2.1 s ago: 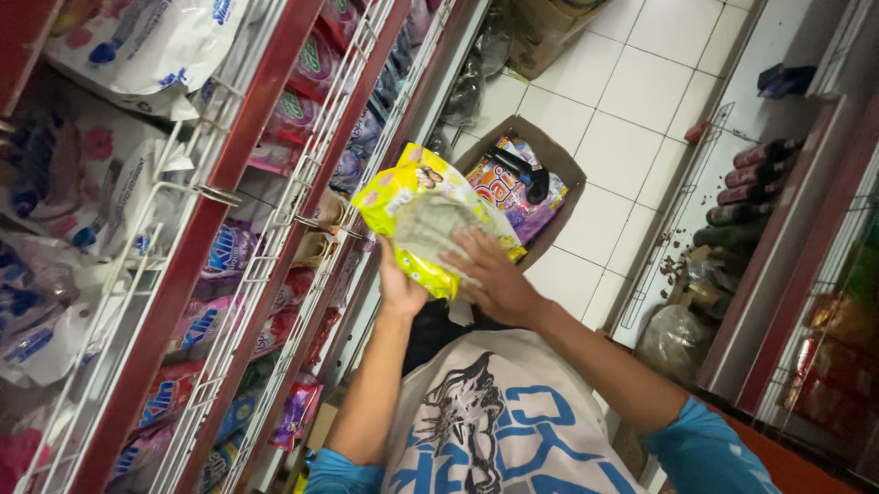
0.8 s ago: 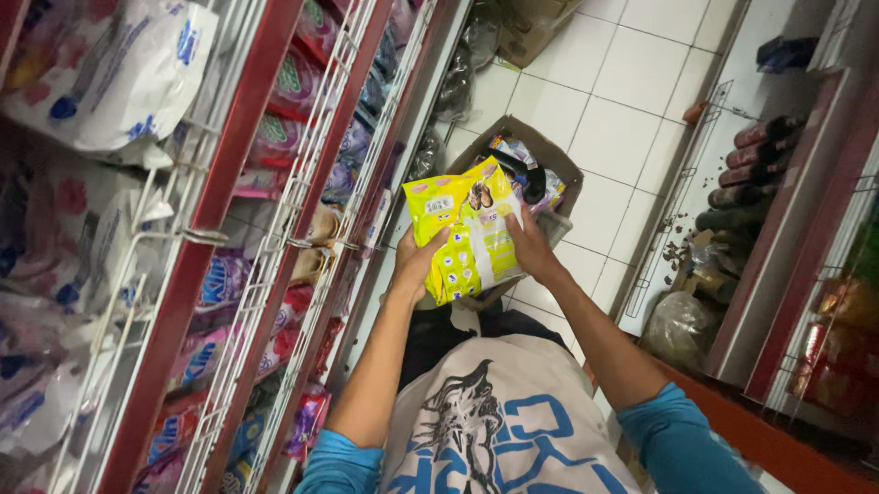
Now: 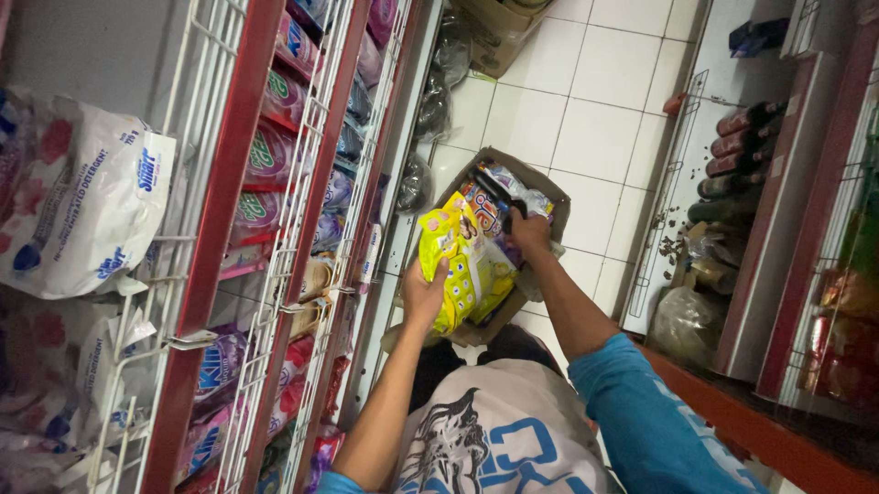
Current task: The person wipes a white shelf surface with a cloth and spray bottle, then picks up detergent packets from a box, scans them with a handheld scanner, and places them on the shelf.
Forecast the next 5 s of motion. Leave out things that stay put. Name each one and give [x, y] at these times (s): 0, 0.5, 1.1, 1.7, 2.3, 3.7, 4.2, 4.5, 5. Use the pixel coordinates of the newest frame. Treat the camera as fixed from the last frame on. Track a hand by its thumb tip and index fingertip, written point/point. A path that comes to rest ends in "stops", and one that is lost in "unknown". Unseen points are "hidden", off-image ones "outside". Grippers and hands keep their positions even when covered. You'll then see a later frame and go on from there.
yellow Daia detergent packet: [460, 263] [452, 264] [424, 266] [439, 313] [446, 281] [435, 267] [411, 271] [501, 283] [435, 320]
black handheld barcode scanner: [503, 200] [490, 281] [378, 437] outside outside [428, 425] [466, 304] hidden hidden
left hand: [446, 260]/[443, 255] [435, 262]/[435, 254] [425, 266]/[421, 262] [463, 300]/[454, 271] [448, 278]/[440, 267] [412, 266]/[433, 264] [391, 283]/[411, 269] [465, 331]/[473, 319] [374, 341]/[358, 294]
right hand: [510, 205]/[518, 221] [511, 247]/[506, 231] [519, 244]/[480, 247] [493, 256]/[478, 241] [483, 245]/[477, 228] [485, 301]/[488, 286] [493, 254]/[499, 246] [519, 220]/[480, 246] [501, 294]/[469, 245]

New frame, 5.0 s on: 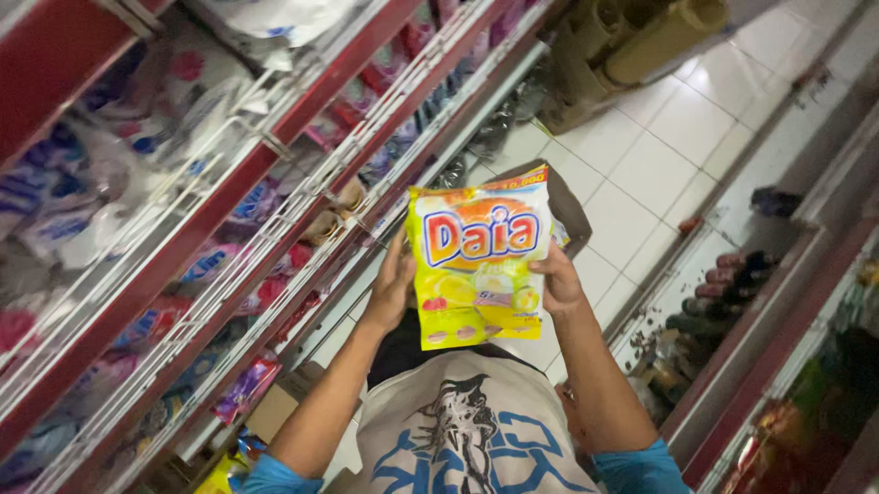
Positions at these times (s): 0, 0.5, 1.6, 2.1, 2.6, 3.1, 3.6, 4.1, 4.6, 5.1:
yellow Daia detergent packet: [479, 258] [383, 267] outside outside hidden outside hidden hidden hidden hidden
left hand: [417, 259]/[411, 224] [330, 278]/[300, 261] unknown
right hand: [529, 266]/[513, 224] [440, 241]/[455, 226] outside outside unknown

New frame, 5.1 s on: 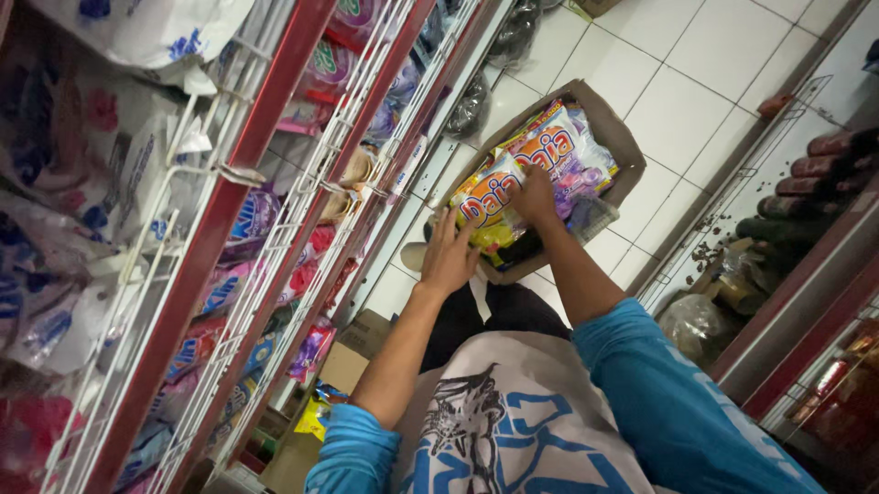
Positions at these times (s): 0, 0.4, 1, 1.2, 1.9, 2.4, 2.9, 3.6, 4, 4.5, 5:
yellow Daia detergent packet: [492, 206] [495, 219] [498, 214] [489, 187] [482, 202] [466, 203] [453, 208] [466, 212] [483, 241] [443, 219] [440, 235]
black handheld barcode scanner: [525, 247] [525, 247] [525, 247] [525, 247] hidden hidden [512, 194] [543, 282] [524, 270] [492, 255] [554, 212]
left hand: [478, 251]/[476, 216] [476, 245]/[476, 206] [471, 229]/[461, 190] [454, 219]/[439, 185] [444, 187]/[448, 185] [438, 190]/[440, 187] [420, 203]/[428, 199] [413, 195]/[450, 181] [455, 204]/[451, 192] [485, 244]/[459, 207] [388, 209]/[425, 190]
right hand: [507, 181]/[523, 163] [499, 196]/[515, 175] [508, 204]/[520, 190] [519, 194]/[514, 175] [508, 181]/[517, 151] [520, 192]/[526, 173] [512, 195]/[525, 169] [541, 197]/[516, 192] [518, 222]/[506, 200] [500, 213]/[501, 190] [570, 191]/[563, 184]

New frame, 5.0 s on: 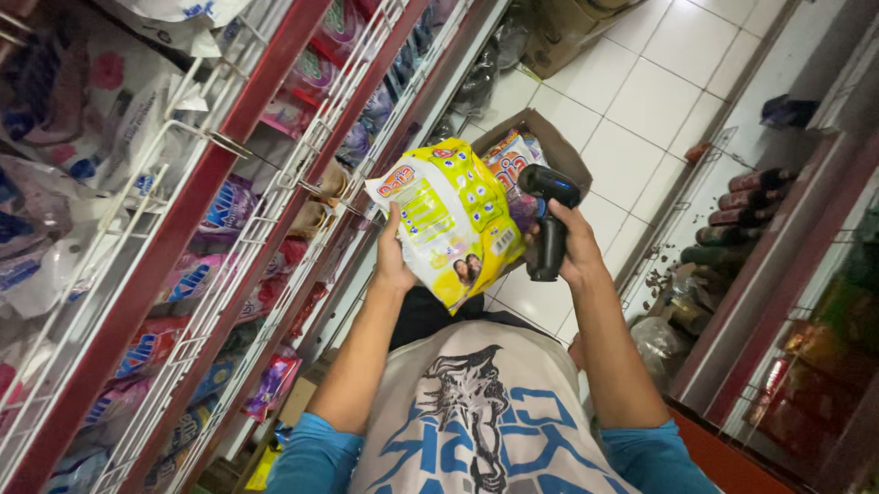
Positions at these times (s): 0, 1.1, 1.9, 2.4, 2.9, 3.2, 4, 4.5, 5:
yellow Daia detergent packet: [448, 222] [468, 243] [424, 181] [427, 182] [438, 207] [443, 213] [475, 204] [457, 206] [474, 190]
black handheld barcode scanner: [547, 214] [542, 225] [522, 246] [522, 244] [502, 222] [481, 193] hidden hidden hidden
grey-green checked cloth: [553, 215] [553, 215] [553, 215] [553, 215] [553, 215] [533, 201] [468, 188] [496, 176] [500, 201]
left hand: [393, 205]/[426, 194] [442, 254]/[428, 220] [427, 227]/[404, 189] [432, 228]/[407, 188] [431, 234]/[416, 197] [435, 235]/[422, 201] [454, 226]/[446, 174] [441, 245]/[439, 172] [488, 252]/[457, 171]
right hand: [554, 208]/[548, 203] [523, 232]/[535, 207] [504, 257]/[503, 249] [505, 256]/[501, 247] [495, 221]/[498, 231] [513, 212]/[523, 203] [457, 246]/[460, 205] [498, 202]/[502, 170] [471, 220]/[490, 186]

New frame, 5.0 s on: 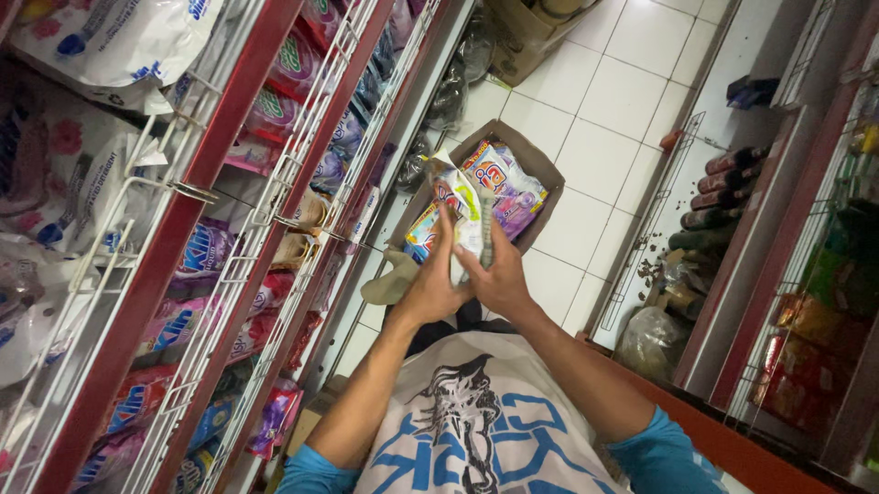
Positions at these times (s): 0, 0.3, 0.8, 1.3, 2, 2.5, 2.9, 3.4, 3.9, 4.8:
yellow Daia detergent packet: [460, 220] [447, 238] [437, 239] [446, 260] [419, 220] [424, 231] [412, 244] [315, 281] [82, 441] hidden
grey-green checked cloth: [485, 231] [496, 222] [514, 204] [457, 191] [536, 204] [530, 244] stops
left hand: [480, 279]/[441, 203] [412, 232]/[392, 206] [388, 248]/[401, 224] [418, 255]/[435, 234] [389, 230]/[410, 216] [392, 237]/[414, 225] [324, 248]/[376, 226] [214, 330]/[215, 328] outside unknown
right hand: [460, 249]/[476, 214] [474, 246]/[477, 220] [521, 220]/[520, 205] [455, 238]/[454, 197] [538, 230]/[542, 213] [495, 251]/[496, 235] [463, 251]/[475, 200] [395, 282]/[378, 249] [240, 404]/[193, 366] outside

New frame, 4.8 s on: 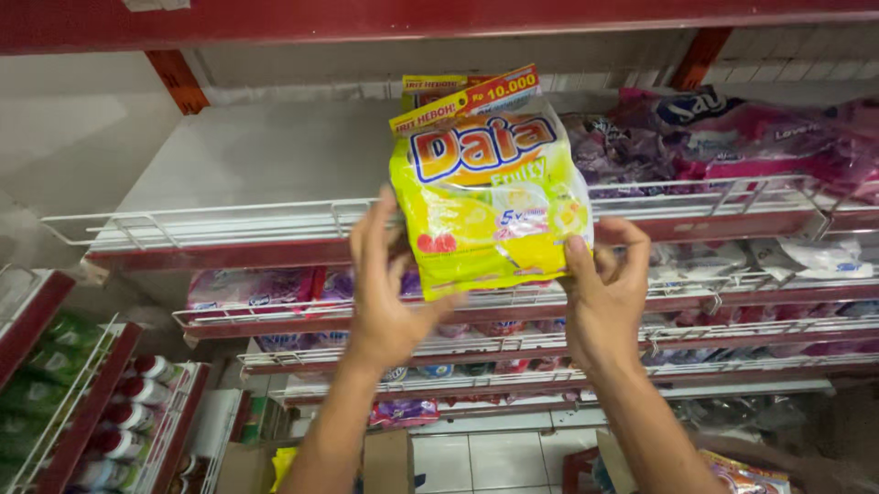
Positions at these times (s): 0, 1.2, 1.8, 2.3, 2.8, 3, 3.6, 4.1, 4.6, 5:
yellow Daia detergent packet: [490, 185] [484, 93] [503, 121] hidden hidden hidden hidden hidden hidden hidden
purple Daia detergent packet: [744, 476] [744, 476] [744, 476] [744, 476] [744, 476] [744, 476] [726, 480] [716, 482] [763, 451] [741, 436]
left hand: [467, 288]/[400, 196] [445, 155]/[442, 134] [604, 265]/[606, 258] [666, 483]/[684, 468] [637, 476]/[653, 464] [632, 472]/[658, 453] [622, 474]/[642, 445] [617, 475]/[636, 449] [653, 463]/[655, 439] [680, 437]/[661, 453]
right hand: [573, 243]/[604, 218] [547, 154]/[552, 130] [667, 229]/[666, 209] [675, 487]/[681, 483] outside [653, 492]/outside outside outside [692, 483]/[711, 476] [683, 473]/[698, 455]

